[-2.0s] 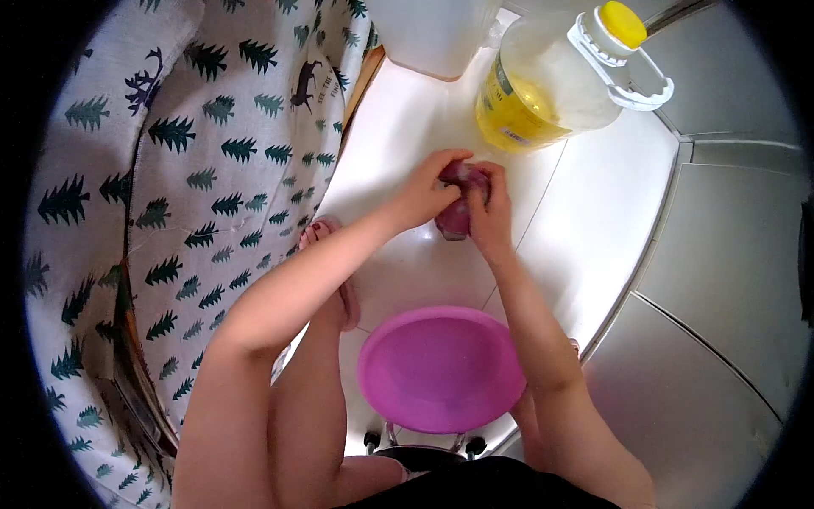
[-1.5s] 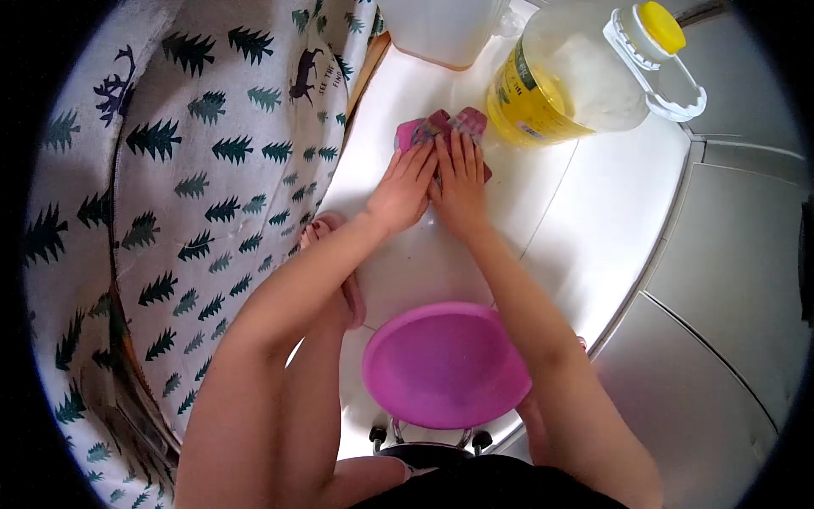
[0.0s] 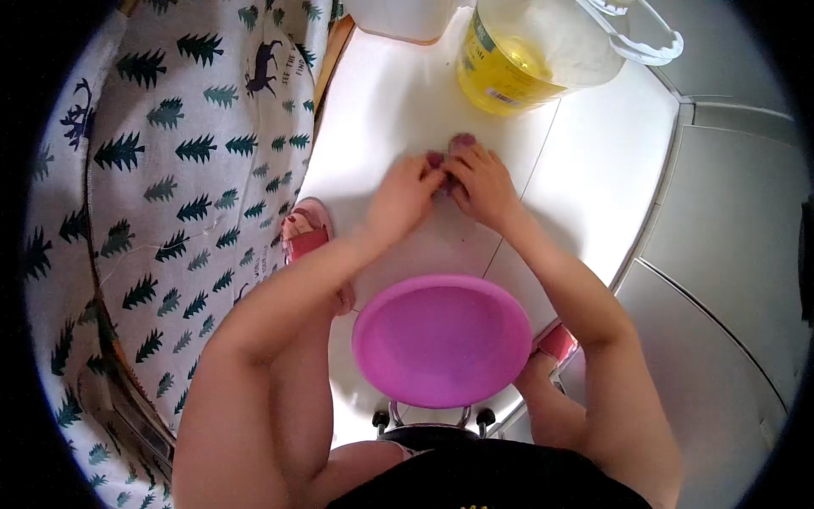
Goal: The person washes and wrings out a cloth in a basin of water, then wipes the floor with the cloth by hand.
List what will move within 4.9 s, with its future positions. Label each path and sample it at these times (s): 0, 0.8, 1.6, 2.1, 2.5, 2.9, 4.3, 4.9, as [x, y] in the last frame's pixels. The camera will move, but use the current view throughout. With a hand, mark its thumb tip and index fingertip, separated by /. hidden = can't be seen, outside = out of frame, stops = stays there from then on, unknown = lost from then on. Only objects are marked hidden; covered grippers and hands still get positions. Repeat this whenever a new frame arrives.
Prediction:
pink and grey cloth: [452, 163] [431, 150] [428, 128] [431, 65] [438, 109] [459, 202] [455, 216] [455, 216]
cooking oil bottle with yellow cap: [541, 48] [541, 48] [541, 48] [541, 48] [541, 48] [541, 48] [384, 45] [348, 65]
left hand: [427, 192]/[438, 175] [400, 179]/[408, 139] [395, 154]/[401, 119] [412, 88]/[414, 59] [403, 126]/[417, 99] [420, 222]/[438, 198] [367, 163]/[331, 82] [369, 188]/[371, 147]
right hand: [459, 187]/[444, 165] [426, 166]/[421, 134] [413, 141]/[413, 114] [416, 69]/[423, 49] [424, 117]/[433, 90] [458, 213]/[456, 185] [432, 117]/[459, 46] [439, 164]/[429, 111]

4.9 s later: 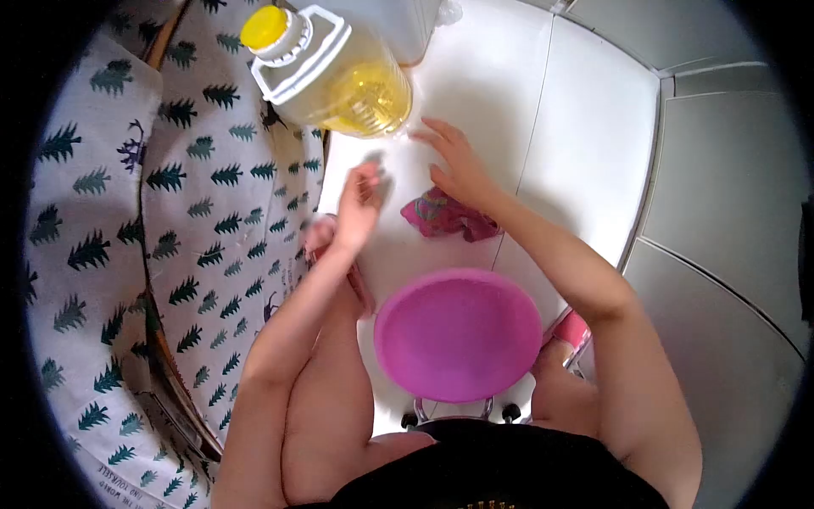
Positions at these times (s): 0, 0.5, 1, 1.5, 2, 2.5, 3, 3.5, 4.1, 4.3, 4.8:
pink and grey cloth: [449, 216] [439, 188] [361, 159] [403, 212] [412, 164] [466, 188] [501, 231] [499, 252] [497, 276] [502, 282] [562, 358]
left hand: [376, 198]/[374, 163] [419, 213]/[433, 198] [342, 176]/[346, 158] [400, 248]/[403, 239] [398, 195]/[403, 172] [447, 219]/[459, 184] [469, 243]/[491, 234] [469, 265]/[489, 250] [468, 284]/[488, 271] [470, 285]/[489, 274] [536, 318]/[546, 303]
right hand: [433, 171]/[417, 126] [459, 222]/[439, 200] [365, 192]/[351, 169] [443, 229]/[415, 237] [426, 177]/[418, 180] [491, 198]/[471, 197] [519, 257]/[495, 247] [505, 274]/[490, 262] [497, 294]/[486, 281] [504, 293]/[491, 284] [585, 334]/[570, 323]

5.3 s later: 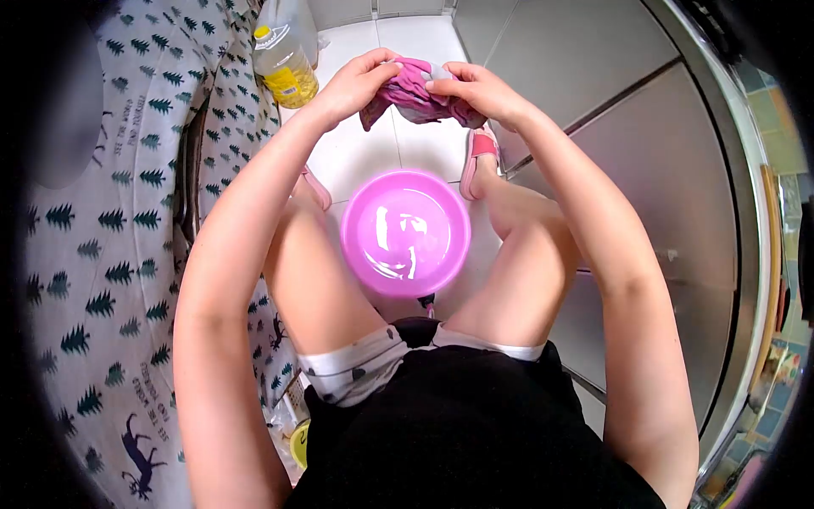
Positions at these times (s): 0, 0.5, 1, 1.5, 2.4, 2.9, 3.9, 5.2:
pink and grey cloth: [417, 92] [457, 108] [411, 74] [354, 125] [362, 116] [402, 92] [415, 144] [451, 97]
left hand: [398, 68]/[406, 74] [434, 97]/[448, 75] [372, 56]/[379, 48] [326, 124]/[323, 110] [370, 126]/[357, 111] [398, 103]/[399, 84] [398, 152]/[409, 137] [444, 112]/[453, 98]
right hand: [429, 87]/[439, 95] [465, 110]/[473, 104] [440, 79]/[433, 79] [370, 115]/[369, 114] [371, 125]/[361, 111] [403, 101]/[401, 86] [426, 158]/[415, 139] [453, 107]/[454, 90]

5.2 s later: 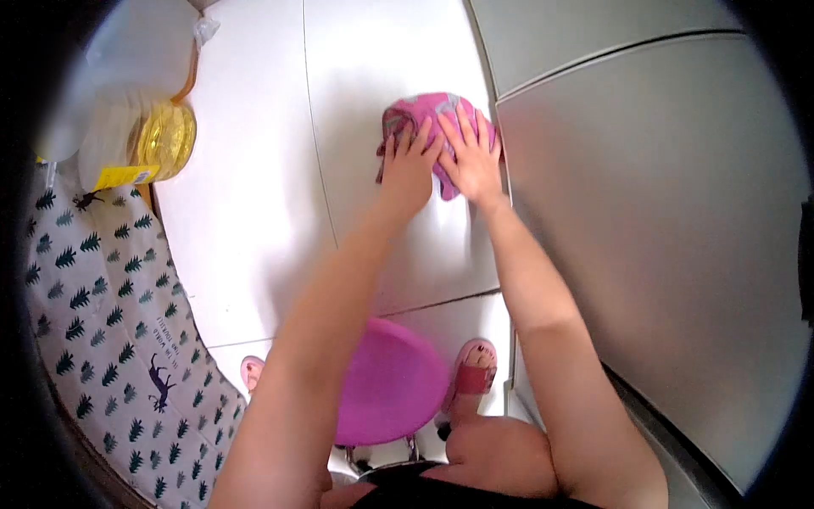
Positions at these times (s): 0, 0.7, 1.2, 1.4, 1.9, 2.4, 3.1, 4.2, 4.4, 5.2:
pink and grey cloth: [435, 134] [446, 168] [457, 224] [458, 253] [451, 285] [421, 220] [377, 250] [426, 342] [429, 349] [439, 289]
pink plastic basin: [375, 380] [375, 380] [375, 380] [375, 380] [375, 380] [375, 380] [360, 376] [378, 438] stops
left hand: [421, 165]/[439, 135] [431, 196]/[456, 176] [436, 245]/[456, 235] [433, 276]/[454, 262] [437, 293]/[458, 271] [401, 220]/[422, 197] [350, 275]/[346, 253] [404, 373]/[408, 343] [411, 381]/[413, 350] [420, 311]/[428, 285]
right hand: [438, 153]/[442, 117] [451, 195]/[464, 156] [456, 254]/[471, 214] [456, 281]/[471, 244] [455, 317]/[474, 282] [430, 246]/[443, 212] [390, 257]/[370, 257] [440, 354]/[430, 339] [444, 358]/[433, 347] [458, 290]/[448, 274]

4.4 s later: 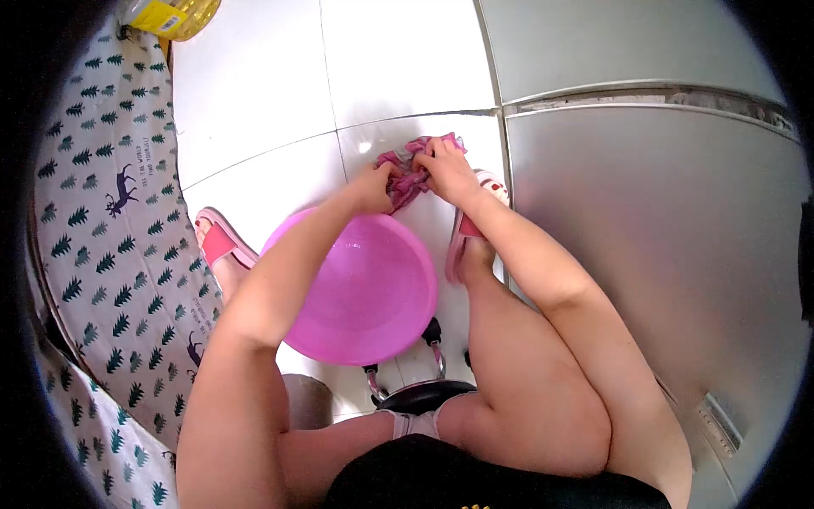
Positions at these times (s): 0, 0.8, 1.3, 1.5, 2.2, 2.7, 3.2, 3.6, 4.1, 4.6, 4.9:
pink and grey cloth: [412, 168] [420, 95] [444, 97] [438, 117] [413, 139] [380, 143] [346, 120] [305, 94] [282, 45] [314, 58] [355, 93]
left hand: [392, 209]/[395, 174] [401, 121]/[409, 89] [429, 116]/[447, 104] [432, 135]/[448, 126] [407, 156]/[416, 149] [363, 149]/[382, 138] [322, 125]/[338, 113] [285, 113]/[300, 90] [246, 60]/[256, 38] [268, 34]/[288, 36] [293, 71]/[312, 77]
right hand: [430, 181]/[417, 165] [440, 97]/[428, 83] [463, 124]/[468, 100] [455, 152]/[467, 129] [420, 179]/[435, 151] [379, 174]/[410, 147] [347, 136]/[372, 124] [315, 97]/[323, 84] [312, 33]/[308, 39] [339, 35]/[349, 36] [399, 68]/[394, 77]

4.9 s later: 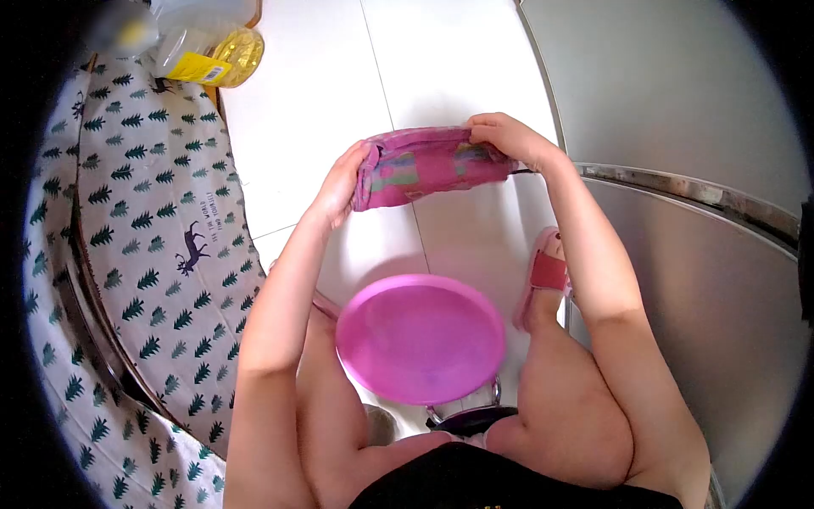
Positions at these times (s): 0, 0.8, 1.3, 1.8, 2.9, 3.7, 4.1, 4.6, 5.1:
pink and grey cloth: [430, 165] [466, 131] [385, 124] [366, 189] [338, 108] [299, 84] [294, 82] [265, 121] [263, 176]
left hand: [366, 143]/[383, 145] [364, 220]/[361, 189] [361, 226]/[326, 182] [363, 231]/[328, 186] [328, 227]/[313, 198] [288, 116]/[280, 94] [319, 78]/[306, 57] [280, 106]/[263, 104] [277, 165]/[256, 165]
right hand: [471, 138]/[467, 147] [425, 126]/[471, 96] [354, 149]/[357, 103] [365, 218]/[341, 197] [322, 116]/[331, 78] [286, 100]/[289, 66] [282, 108]/[285, 71] [268, 140]/[255, 120] [273, 196]/[256, 182]

